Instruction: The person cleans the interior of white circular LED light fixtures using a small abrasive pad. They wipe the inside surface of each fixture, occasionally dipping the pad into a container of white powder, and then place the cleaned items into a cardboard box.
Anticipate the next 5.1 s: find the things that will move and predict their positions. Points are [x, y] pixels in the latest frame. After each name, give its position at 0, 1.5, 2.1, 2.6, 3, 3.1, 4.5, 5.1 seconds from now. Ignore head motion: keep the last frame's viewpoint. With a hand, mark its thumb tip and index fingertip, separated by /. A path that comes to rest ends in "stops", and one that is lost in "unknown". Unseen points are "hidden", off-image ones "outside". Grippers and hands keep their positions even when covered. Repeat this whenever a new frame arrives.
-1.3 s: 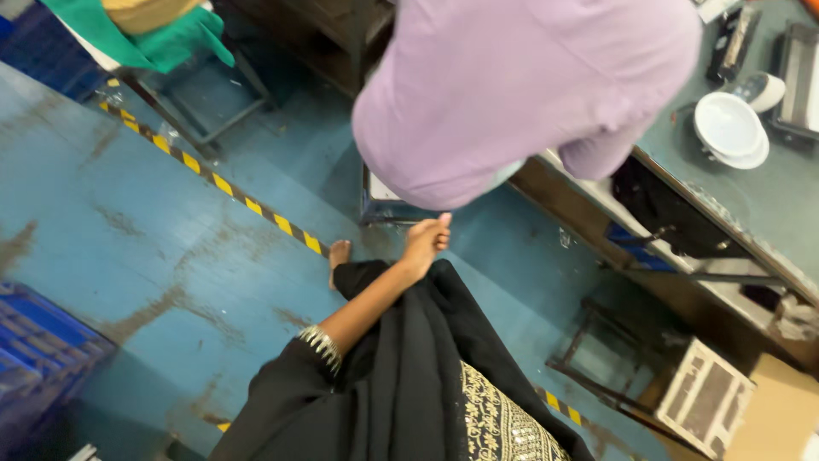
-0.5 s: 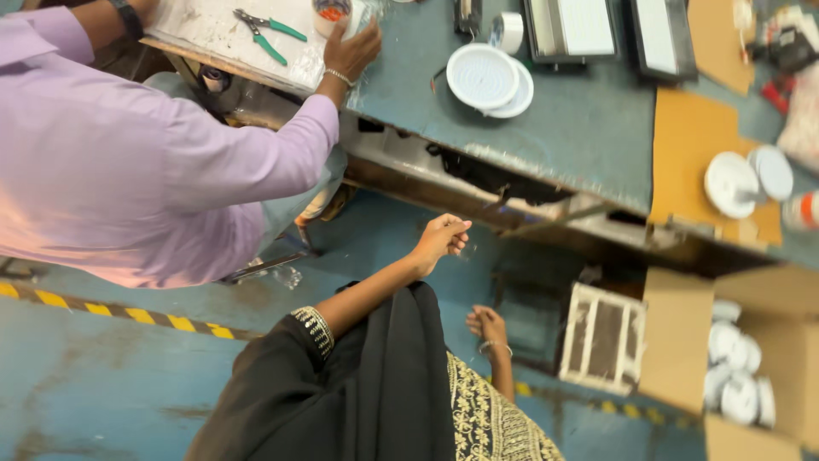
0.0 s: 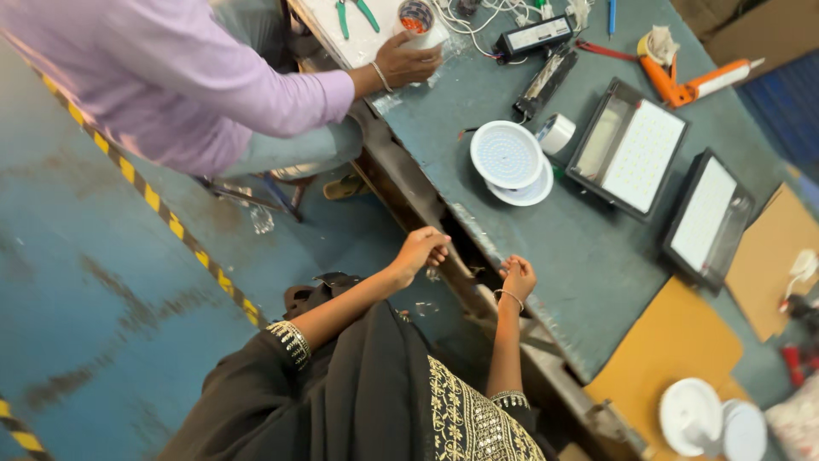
flat metal scraper: [699, 435] [699, 435] [699, 435] [670, 437] [707, 444] [705, 449] outside outside
round LED circuit board: [745, 432] [745, 432] [745, 432] [745, 432] [745, 432] [745, 432] [745, 432] [708, 415]
left hand: [448, 234]/[445, 243] [569, 293]/[556, 291] outside outside outside outside [696, 385]/[697, 364] outside/[753, 419]
right hand: [518, 241]/[515, 238] outside [723, 447]/[723, 460] [660, 434]/[658, 434] [695, 447]/[691, 444] [695, 449]/[693, 450] outside outside

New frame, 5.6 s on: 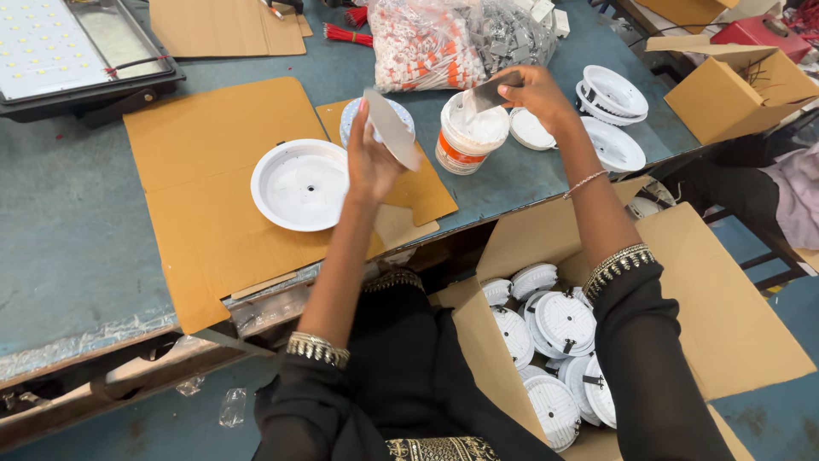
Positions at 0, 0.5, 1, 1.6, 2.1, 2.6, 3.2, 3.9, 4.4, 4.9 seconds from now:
flat metal scraper: [493, 93] [494, 92] [434, 129] [440, 170] [451, 196] [446, 203] [438, 199] [428, 226] [449, 245] [440, 201]
round LED circuit board: [390, 128] [421, 163] [421, 159] [416, 187] [426, 208] [427, 210] [422, 214] [423, 219] [416, 215] [400, 199]
left hand: [364, 101]/[393, 102] [377, 147]/[423, 135] [376, 150]/[418, 133] [382, 176]/[419, 167] [402, 197]/[428, 192] [406, 197]/[432, 194] [378, 182]/[429, 181] [387, 185]/[435, 191] [369, 184]/[418, 184] [370, 192]/[403, 178]
right hand: [484, 80]/[476, 70] [488, 77]/[484, 65] [439, 130]/[432, 116] [446, 181]/[433, 165] [451, 198]/[445, 184] [442, 210]/[434, 191] [461, 202]/[441, 190] [449, 227]/[426, 218] [457, 246]/[441, 236] [440, 207]/[438, 192]

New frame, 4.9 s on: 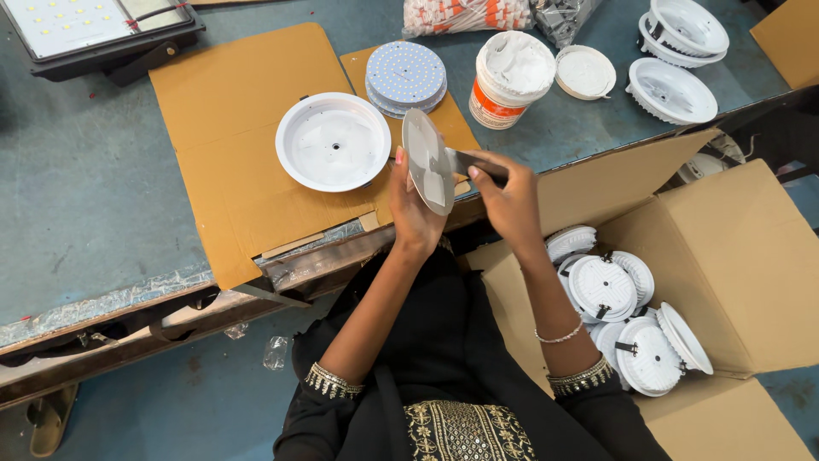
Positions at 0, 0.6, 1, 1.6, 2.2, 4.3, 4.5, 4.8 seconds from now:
flat metal scraper: [471, 164] [427, 193] [437, 126] [450, 129] [466, 121] [434, 138] [428, 150] [423, 209]
white round light housing: [333, 141] [333, 141] [333, 141] [335, 137] [100, 162] hidden hidden hidden
round LED circuit board: [427, 161] [397, 151] [322, 94] [323, 137] [93, 167] hidden hidden hidden
left hand: [394, 154]/[431, 138] [357, 152]/[392, 129] [350, 110]/[317, 74] [390, 186]/[372, 134] [168, 195]/[148, 157] [368, 309]/[369, 297] [398, 210]/[405, 201] [420, 212]/[417, 217]
right hand: [472, 170]/[470, 153] [448, 206]/[437, 186] [438, 131]/[436, 116] [451, 130]/[459, 114] [465, 124]/[466, 110] [445, 123]/[458, 113] [449, 160]/[449, 146] [467, 224]/[453, 211]

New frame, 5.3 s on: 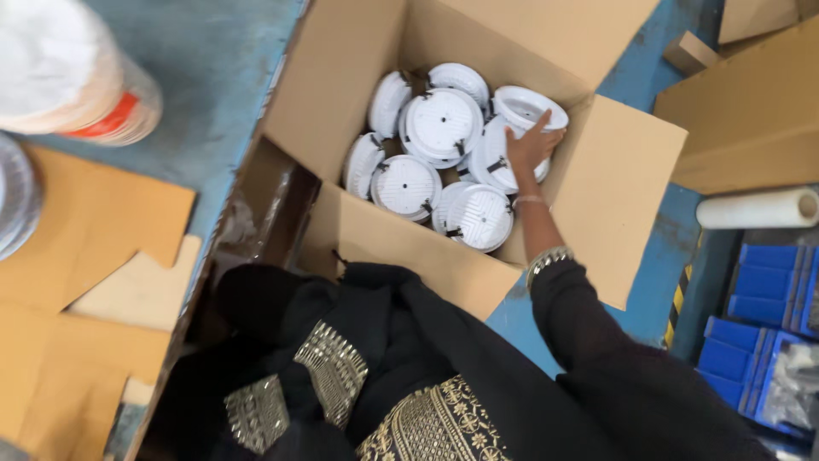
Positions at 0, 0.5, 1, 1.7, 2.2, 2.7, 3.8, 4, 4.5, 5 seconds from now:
flat metal scraper: [99, 350] outside outside outside [92, 274] [158, 298] [30, 363] outside outside outside
white round light housing: [530, 111] [538, 91] [114, 332] [41, 406] [62, 372] [72, 373] [44, 353] [31, 372] [45, 361] [34, 371]
left hand: [12, 418]/[16, 429] outside/[34, 441] outside outside outside outside/[47, 287] outside outside/[2, 303] outside/[29, 292] outside/[14, 310]
right hand: [503, 122]/[560, 103] [512, 115]/[543, 118] [197, 344]/[208, 321] [146, 385]/[110, 370] [121, 277]/[108, 275] [182, 302]/[149, 280] [50, 354]/[46, 343] [1, 287]/[16, 285] outside/[10, 283] outside

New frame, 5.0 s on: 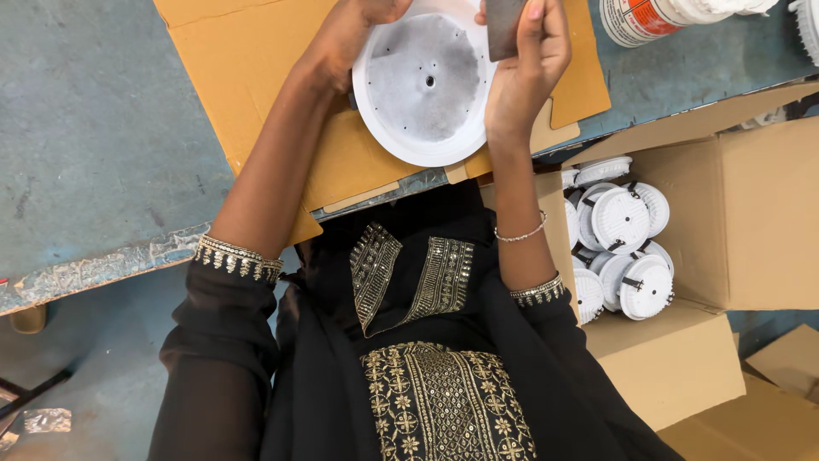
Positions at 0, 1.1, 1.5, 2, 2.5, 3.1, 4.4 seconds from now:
flat metal scraper: [509, 23] [580, 28] [564, 22] outside outside outside outside
white round light housing: [430, 78] [429, 66] [430, 67] [432, 70] [429, 73] [426, 61] [423, 45]
left hand: [405, 7]/[408, 19] outside/[411, 4] outside/[405, 7] outside outside outside outside
right hand: [531, 14]/[507, 30] [598, 28]/[590, 13] [586, 22]/[574, 9] [589, 10]/outside outside outside outside

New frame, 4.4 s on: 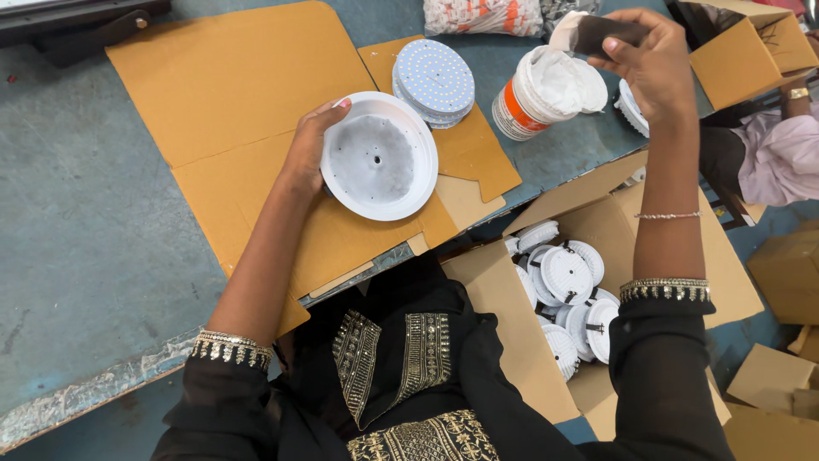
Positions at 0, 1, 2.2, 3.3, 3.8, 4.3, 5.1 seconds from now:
flat metal scraper: [598, 36] [399, 148] [437, 131] [404, 187] [424, 162] [402, 207] [424, 193]
white round light housing: [377, 156] [387, 154] [407, 160] [405, 157] [408, 165] stops
left hand: [345, 102]/[362, 103] [354, 105]/[378, 103] [389, 127]/[406, 92] [376, 111]/[394, 89] [397, 124]/[406, 97] [386, 120]/[405, 100] [381, 116]/[399, 101]
right hand: [605, 40]/[604, 22] [411, 193]/[393, 165] [434, 122]/[436, 134] [425, 202]/[391, 191] [448, 175]/[433, 156] [401, 218]/[400, 196] [421, 194]/[408, 176]

